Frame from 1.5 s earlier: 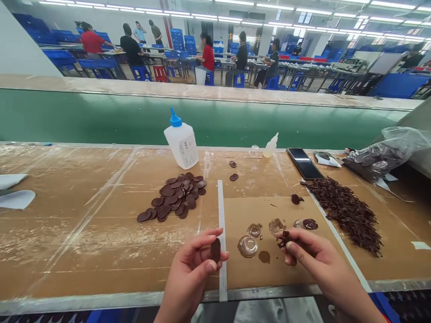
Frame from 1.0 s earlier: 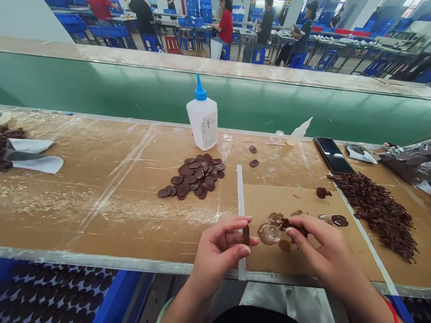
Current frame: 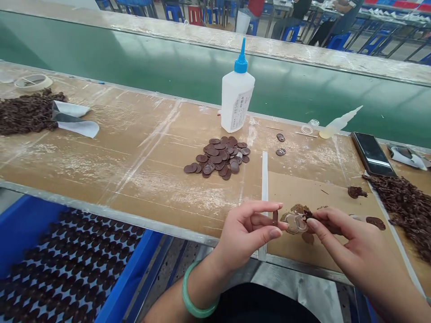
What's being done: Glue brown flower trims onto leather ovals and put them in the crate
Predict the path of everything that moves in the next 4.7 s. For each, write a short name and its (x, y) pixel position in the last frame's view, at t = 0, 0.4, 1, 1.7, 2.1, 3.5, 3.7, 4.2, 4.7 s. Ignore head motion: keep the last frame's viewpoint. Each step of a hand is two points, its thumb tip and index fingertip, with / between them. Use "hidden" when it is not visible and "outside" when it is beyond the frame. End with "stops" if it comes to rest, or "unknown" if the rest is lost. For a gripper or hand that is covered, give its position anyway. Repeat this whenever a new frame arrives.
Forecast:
brown oval disc: (275, 218) (275, 218) (275, 218) (275, 218) (276, 217) (273, 219) (276, 223) (318, 259) (335, 271)
brown flower trim: (307, 216) (306, 215) (310, 216) (311, 216) (313, 213) (310, 214) (321, 214) (336, 255) (338, 266)
left hand: (285, 232)/(280, 210) (287, 236)/(280, 210) (287, 235)/(282, 210) (287, 235)/(282, 210) (288, 234)/(283, 209) (289, 243)/(278, 210) (292, 245)/(282, 213) (330, 289)/(313, 243) (354, 309)/(331, 258)
right hand: (312, 222)/(310, 228) (310, 222)/(309, 227) (314, 225)/(312, 224) (315, 225)/(311, 222) (316, 218)/(311, 220) (311, 221)/(310, 221) (321, 223)/(315, 215) (336, 261)/(324, 250) (338, 276)/(330, 275)

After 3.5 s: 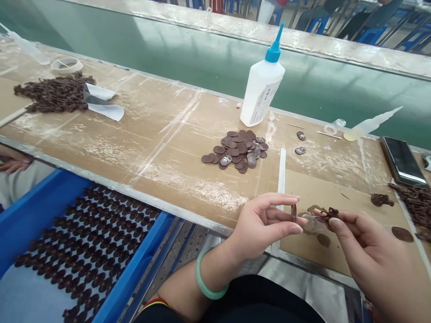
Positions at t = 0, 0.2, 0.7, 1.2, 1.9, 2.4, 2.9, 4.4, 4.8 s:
brown oval disc: (294, 213) (297, 217) (346, 256) (365, 269) (370, 272) (364, 268) (386, 281) (412, 295) (401, 293)
brown flower trim: (329, 214) (342, 215) (365, 254) (364, 266) (370, 270) (375, 273) (389, 282) (402, 288) (388, 284)
left hand: (312, 237)/(300, 204) (315, 239)/(303, 208) (358, 285)/(342, 239) (384, 308)/(363, 256) (395, 313)/(369, 259) (387, 309)/(360, 260) outside/(376, 271) outside/(399, 286) outside/(389, 286)
right hand: (331, 220)/(328, 221) (343, 223)/(335, 215) (364, 260)/(352, 248) (364, 275)/(356, 273) (375, 281)/(357, 274) (376, 277)/(364, 276) (396, 288)/(375, 298) (415, 299)/(398, 290) (398, 298)/(386, 286)

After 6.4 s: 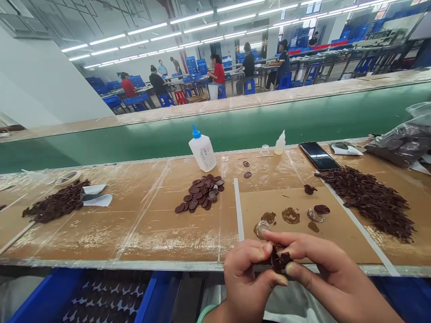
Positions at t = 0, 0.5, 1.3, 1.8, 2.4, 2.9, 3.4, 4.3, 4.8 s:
brown oval disc: (276, 259) (278, 254) (280, 256) (281, 257) (281, 257) (281, 257) (288, 237) (315, 193) (315, 193)
brown flower trim: (285, 258) (286, 254) (288, 256) (288, 257) (288, 256) (289, 256) (297, 233) (320, 193) (320, 193)
left hand: (295, 292)/(273, 260) (292, 278)/(274, 253) (297, 285)/(277, 259) (298, 285)/(278, 259) (296, 283)/(277, 260) (293, 280)/(277, 256) (258, 234)/(268, 225) (216, 209)/(218, 207) (214, 212)/(215, 209)
right hand: (286, 267)/(282, 265) (285, 260)/(283, 264) (287, 263)/(285, 267) (287, 263)/(285, 269) (289, 265)/(286, 270) (290, 265)/(286, 269) (302, 235)/(302, 243) unknown

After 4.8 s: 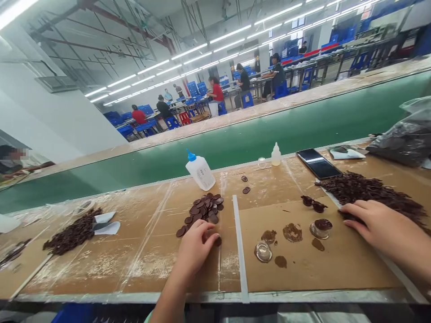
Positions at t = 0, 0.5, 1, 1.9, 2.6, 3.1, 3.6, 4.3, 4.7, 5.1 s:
brown oval disc: (218, 240) (214, 239) (213, 239) (221, 246) (224, 251) (220, 254) (212, 260) (239, 278) (233, 273) (230, 264)
brown flower trim: (348, 216) (336, 212) (332, 206) hidden (294, 248) (278, 246) (272, 238) (248, 272) (270, 243) (274, 239)
left hand: (214, 234)/(216, 231) (215, 237)/(215, 237) (218, 239)/(214, 240) (219, 248)/(219, 236) (229, 257)/(224, 242) (229, 267)/(220, 244) (218, 273)/(213, 248) (243, 293)/(242, 258) (232, 288)/(237, 259) (230, 274)/(234, 253)
right hand: (346, 218)/(339, 216) (331, 214)/(334, 213) (325, 207)/(329, 204) unknown

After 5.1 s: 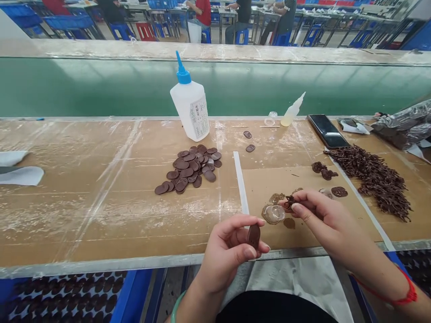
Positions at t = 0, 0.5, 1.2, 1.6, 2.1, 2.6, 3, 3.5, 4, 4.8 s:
left hand: (259, 251)/(255, 221) (259, 252)/(257, 223) (260, 258)/(256, 225) (260, 259)/(257, 227) (260, 258)/(257, 226) (260, 257)/(256, 227) (260, 256)/(256, 226) (261, 256)/(257, 226) (260, 255)/(255, 226) (263, 259)/(256, 224)
right hand: (294, 204)/(289, 209) (288, 209)/(285, 210) (287, 214)/(288, 211) (287, 213)/(287, 211) (289, 214)/(290, 211) (289, 214)/(290, 210) (290, 214)/(292, 210) (290, 213)/(292, 210) (280, 210)/(281, 206) (285, 211)/(284, 204)

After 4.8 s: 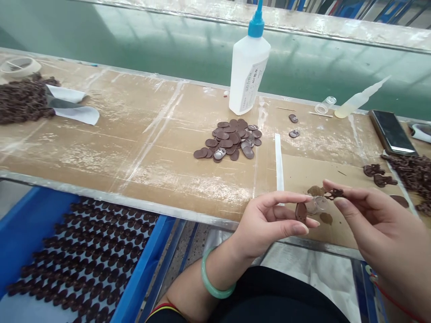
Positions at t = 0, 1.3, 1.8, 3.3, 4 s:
brown oval disc: (301, 213) (362, 251) (357, 250) (380, 233) (383, 234)
brown flower trim: (335, 194) (372, 248) (364, 248) (374, 232) (385, 234)
left hand: (314, 233)/(306, 201) (382, 286)/(365, 241) (378, 281)/(356, 238) (404, 267)/(374, 230) (403, 265)/(377, 228)
right hand: (333, 198)/(327, 193) (369, 253)/(360, 248) (365, 258)/(350, 253) (378, 240)/(366, 235) (387, 239)/(379, 240)

